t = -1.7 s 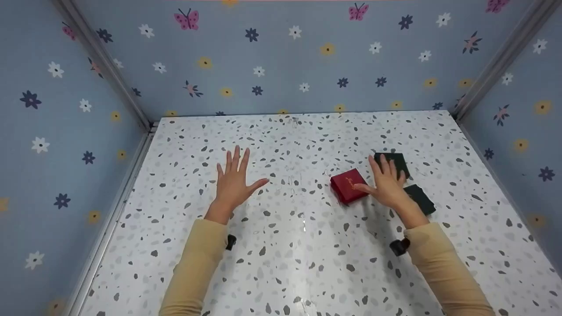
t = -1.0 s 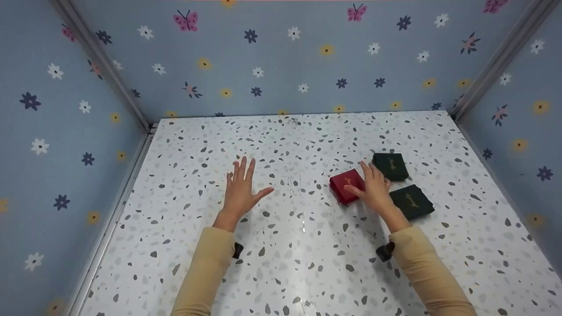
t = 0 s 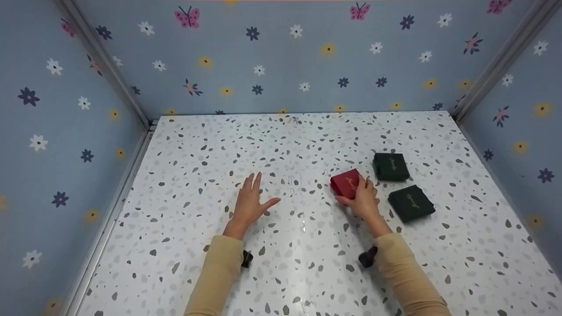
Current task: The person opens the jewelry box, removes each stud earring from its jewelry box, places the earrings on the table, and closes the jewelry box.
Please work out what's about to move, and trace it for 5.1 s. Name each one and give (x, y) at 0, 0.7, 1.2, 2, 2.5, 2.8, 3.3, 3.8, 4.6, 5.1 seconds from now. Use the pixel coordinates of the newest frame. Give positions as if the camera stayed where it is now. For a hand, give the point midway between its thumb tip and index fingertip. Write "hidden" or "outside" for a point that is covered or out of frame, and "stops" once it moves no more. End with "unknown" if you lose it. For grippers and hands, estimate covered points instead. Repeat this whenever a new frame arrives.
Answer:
red jewelry box lid with gold lettering: (347, 183) (346, 182) (346, 187) (337, 199) (326, 206) (321, 210) (314, 217) (311, 224) stops
red jewelry box base with black insert: (345, 190) (345, 189) (344, 193) (335, 205) (324, 212) (320, 216) (313, 223) (311, 230) stops
left hand: (263, 182) (266, 187) (269, 195) (282, 205) (289, 209) (292, 211) (294, 216) (294, 221) stops
right hand: (343, 182) (343, 182) (344, 186) (333, 198) (322, 205) (316, 209) (309, 217) (307, 223) stops

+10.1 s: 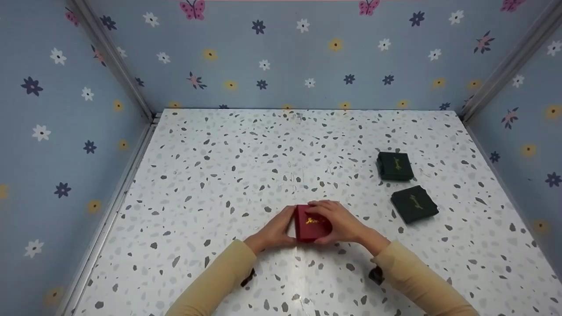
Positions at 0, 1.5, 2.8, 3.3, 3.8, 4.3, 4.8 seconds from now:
red jewelry box lid with gold lettering: (313, 221) (345, 220) (349, 224) stops
right hand: (304, 222) (335, 221) (340, 224) (339, 223) (335, 215) (330, 211) (323, 213)

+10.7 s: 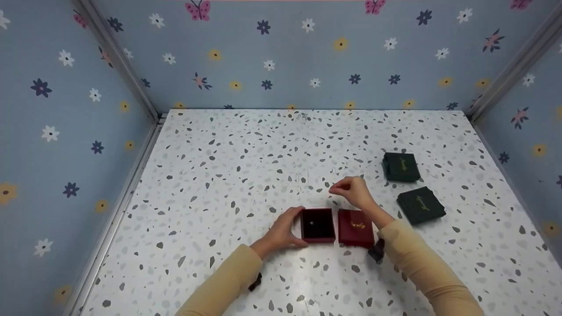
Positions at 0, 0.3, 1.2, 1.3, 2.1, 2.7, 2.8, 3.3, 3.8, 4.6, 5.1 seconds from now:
small stud earring: (330, 191) (333, 185) (340, 175) (340, 175) (340, 177) (340, 177) (340, 176) hidden hidden hidden hidden
right hand: (324, 185) (327, 180) (335, 171) (336, 170) (336, 172) (336, 171) (336, 171) (334, 167) (331, 172) (323, 191) (316, 205)

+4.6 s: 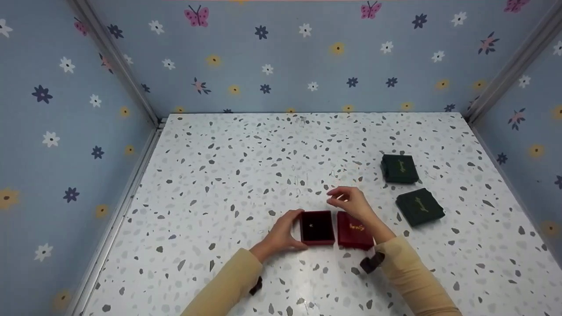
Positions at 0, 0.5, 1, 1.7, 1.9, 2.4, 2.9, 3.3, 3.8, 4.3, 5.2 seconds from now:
right hand: (322, 194) (315, 207) (310, 214) (304, 221) (304, 221) (304, 220) (304, 220) (304, 220) (304, 220) (304, 218) (310, 212)

